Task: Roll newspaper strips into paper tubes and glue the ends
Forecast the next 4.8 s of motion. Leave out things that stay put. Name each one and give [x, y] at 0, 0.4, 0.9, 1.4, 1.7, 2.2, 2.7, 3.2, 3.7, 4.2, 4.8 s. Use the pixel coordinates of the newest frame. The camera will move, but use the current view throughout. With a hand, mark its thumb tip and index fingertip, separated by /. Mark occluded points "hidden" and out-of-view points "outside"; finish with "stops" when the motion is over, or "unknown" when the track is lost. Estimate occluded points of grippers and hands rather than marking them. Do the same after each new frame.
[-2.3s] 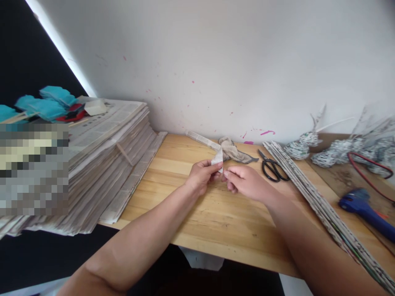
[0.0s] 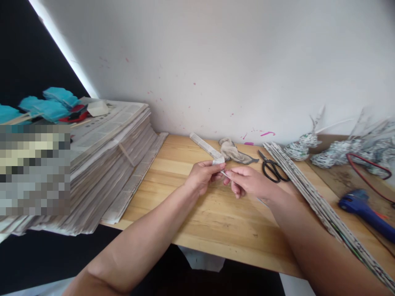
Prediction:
left hand: [227, 164]/[225, 166] [226, 162]/[223, 164] [224, 161]/[221, 164] [225, 162]/[223, 164] [223, 159]/[221, 163] [227, 163]/[225, 166] [224, 160]/[221, 163] [224, 159]/[221, 162] [220, 159]/[219, 161] stops

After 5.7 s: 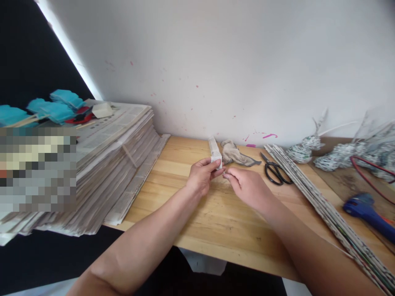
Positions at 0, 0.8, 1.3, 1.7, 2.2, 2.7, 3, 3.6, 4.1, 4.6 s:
newspaper strip partly rolled into a thin tube: [219, 161] [219, 161] [216, 160] [215, 156] [211, 153] stops
left hand: [221, 160]/[220, 160] [220, 158]/[218, 159] [218, 157]/[216, 159] [220, 157]/[218, 157] [216, 154]/[214, 153] [213, 155]/[213, 154] [215, 156]/[214, 155] [216, 156]/[215, 155] [216, 155]/[214, 155] [213, 154]/[212, 153]
right hand: [227, 175]/[226, 180] [227, 175]/[227, 177] [227, 174]/[227, 176] [225, 173]/[224, 176] [220, 169]/[220, 172] [219, 168]/[218, 172] [221, 170]/[219, 178] [221, 170]/[218, 181] [221, 170]/[220, 177] [221, 170]/[220, 170]

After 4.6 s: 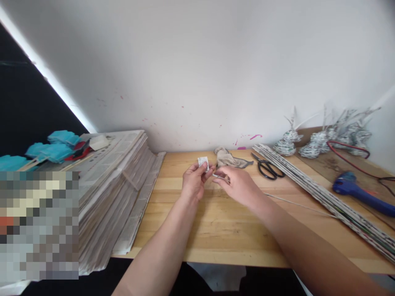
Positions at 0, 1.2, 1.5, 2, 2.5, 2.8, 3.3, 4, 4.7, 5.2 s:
newspaper strip partly rolled into a thin tube: [206, 164] [206, 165] [206, 166] [207, 166] [209, 165] [208, 165] [211, 162] [214, 167] stops
left hand: [207, 164]/[207, 163] [207, 163]/[207, 163] [208, 164]/[207, 163] [208, 164]/[209, 163] [208, 164]/[211, 164] [208, 163]/[209, 164] [212, 166]/[213, 164] [215, 165]/[216, 165] [220, 172]/[218, 171] [220, 172]/[217, 170]
right hand: [217, 177]/[216, 177] [218, 176]/[217, 182] [217, 178]/[216, 181] [217, 178]/[217, 183] [217, 176]/[217, 186] [217, 177]/[218, 182] [218, 174]/[219, 184] [216, 172]/[217, 175] [220, 171]/[218, 171] [220, 173]/[218, 172]

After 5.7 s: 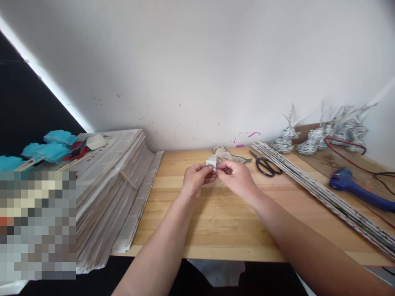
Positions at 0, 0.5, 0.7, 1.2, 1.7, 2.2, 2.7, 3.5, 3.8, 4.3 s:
right hand: [219, 171]/[215, 170] [219, 171]/[215, 170] [218, 172]/[214, 171] [218, 176]/[214, 176] [216, 177]/[214, 178] [219, 170]/[218, 171] [216, 174]/[215, 175] [216, 174]/[218, 169] [218, 172]/[218, 168] [219, 170]/[220, 171]

